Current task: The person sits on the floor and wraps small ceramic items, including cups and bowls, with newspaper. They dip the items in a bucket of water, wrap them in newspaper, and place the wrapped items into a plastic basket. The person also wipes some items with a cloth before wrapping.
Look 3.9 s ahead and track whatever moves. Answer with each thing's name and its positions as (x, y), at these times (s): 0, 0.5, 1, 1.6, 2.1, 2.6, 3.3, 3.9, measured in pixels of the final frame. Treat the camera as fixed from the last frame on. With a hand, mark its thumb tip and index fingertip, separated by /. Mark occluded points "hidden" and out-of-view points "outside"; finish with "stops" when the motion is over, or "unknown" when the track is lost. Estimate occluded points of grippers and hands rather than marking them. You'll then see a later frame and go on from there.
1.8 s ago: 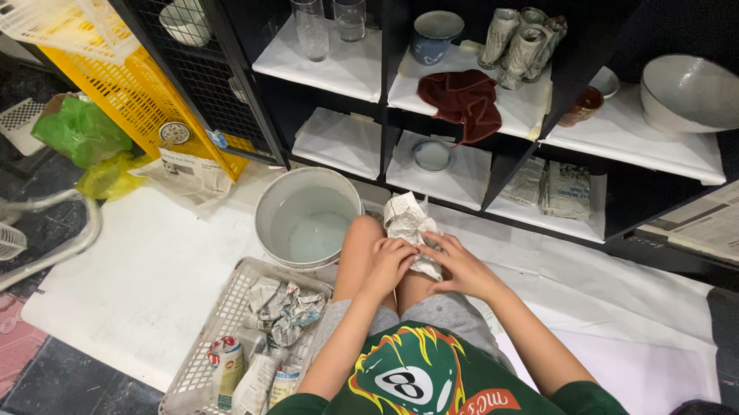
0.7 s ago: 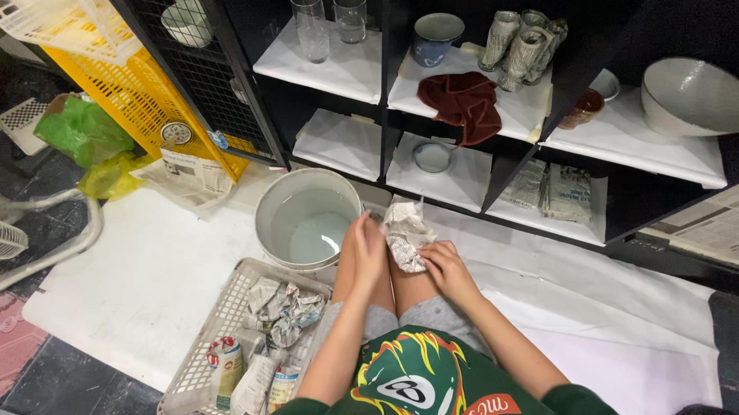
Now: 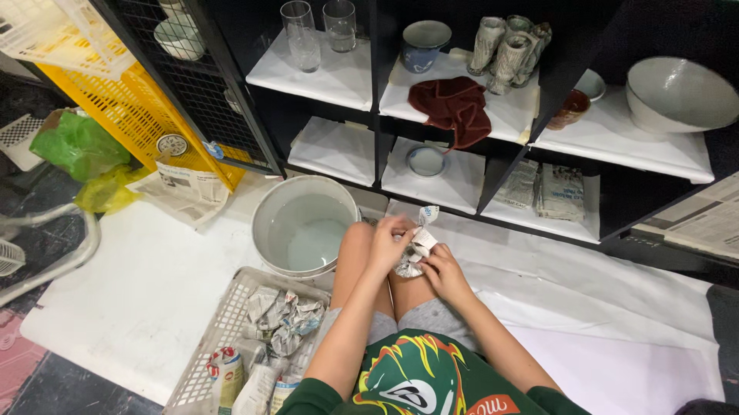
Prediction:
small dish wrapped in newspaper: (415, 248) (422, 253) (409, 255) (413, 253) (414, 258) (413, 256) (404, 247) (339, 251)
left hand: (411, 233)/(405, 218) (412, 259)/(412, 253) (404, 267)/(405, 257) (405, 245)/(398, 237) (402, 248)/(400, 236) (412, 253)/(403, 241) (402, 236)/(388, 232) (340, 259)/(332, 235)
right hand: (421, 268)/(420, 262) (421, 262)/(441, 238) (420, 271)/(414, 254) (417, 268)/(415, 256) (420, 263)/(422, 255) (420, 260)/(428, 255) (416, 272)/(414, 232) (353, 258)/(350, 248)

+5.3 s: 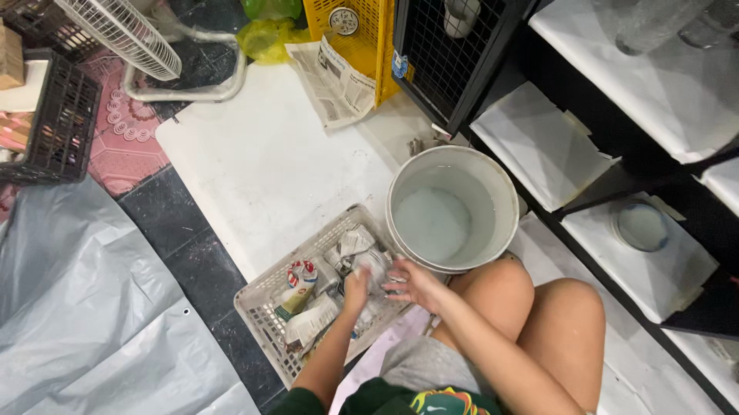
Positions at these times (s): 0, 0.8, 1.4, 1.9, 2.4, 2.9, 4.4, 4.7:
small dish wrapped in newspaper: (369, 272) (370, 243) (365, 238) stops
small blue-and-white ceramic dish: (641, 226) (641, 226) (641, 226) (641, 226) (648, 230) (655, 235) (439, 228) (444, 209)
left hand: (376, 265)/(371, 261) (373, 243)/(356, 232) (504, 240)/(498, 216) (644, 278)/(640, 242) (638, 247)/(639, 214) (663, 258)/(655, 213) (431, 207)/(430, 215) (434, 194)/(425, 190)
right hand: (403, 257)/(394, 266) (483, 246)/(449, 250) (731, 344)/(705, 320) (698, 328)/(677, 305) (686, 306)/(666, 288) (711, 310)/(686, 288) (499, 218)/(489, 218) (473, 216)/(470, 213)

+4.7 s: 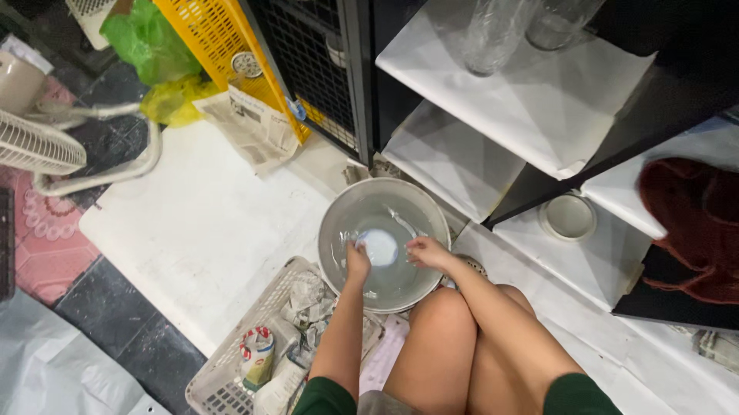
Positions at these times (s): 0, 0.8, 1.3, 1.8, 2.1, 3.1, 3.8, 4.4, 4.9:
small blue-and-white ceramic dish: (376, 247) (395, 242) (402, 264) (387, 239) (391, 226) (355, 250) (447, 288) (542, 322) (523, 376)
maroon cloth: (693, 225) (693, 225) (693, 225) (693, 225) (693, 225) (693, 225) (710, 213) (579, 335) (553, 304)
left hand: (362, 235)/(354, 231) (392, 242)/(383, 229) (391, 253)/(384, 258) (376, 233)/(372, 228) (371, 232)/(378, 218) (354, 249)/(360, 249) (446, 286)/(447, 266) (493, 308)/(520, 293) (497, 334)/(524, 326)
right hand: (406, 247)/(403, 244) (404, 244)/(403, 232) (413, 255)/(407, 243) (391, 245)/(386, 240) (413, 234)/(403, 217) (410, 257)/(415, 229) outside (619, 391)/(624, 379) (553, 390)/(563, 353)

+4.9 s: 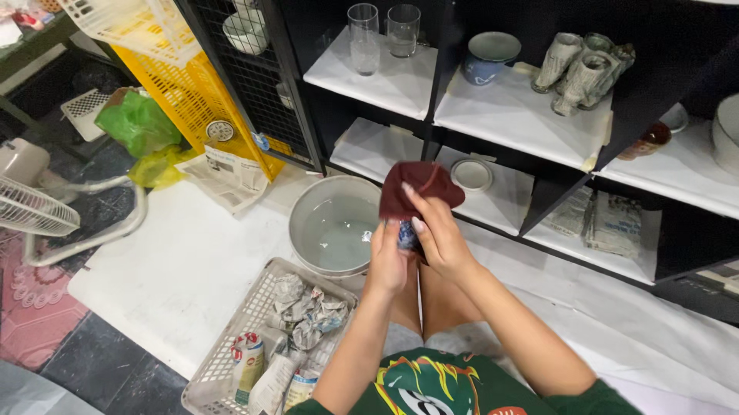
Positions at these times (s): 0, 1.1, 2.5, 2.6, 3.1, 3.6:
small blue-and-white ceramic dish: (405, 232) (406, 250) (404, 241) (396, 242) hidden hidden
maroon cloth: (418, 191) (410, 212) (423, 244) (416, 244) (416, 246) (432, 238)
left hand: (391, 219)/(409, 214) (371, 223)/(407, 209) (380, 224)/(406, 210) (377, 223)/(398, 204) (388, 219)/(416, 211) (408, 218)/(428, 219)
right hand: (416, 225)/(412, 197) (416, 241)/(415, 240) (431, 263)/(432, 252) (423, 272)/(422, 263) (405, 270)/(414, 261) (424, 252)/(434, 245)

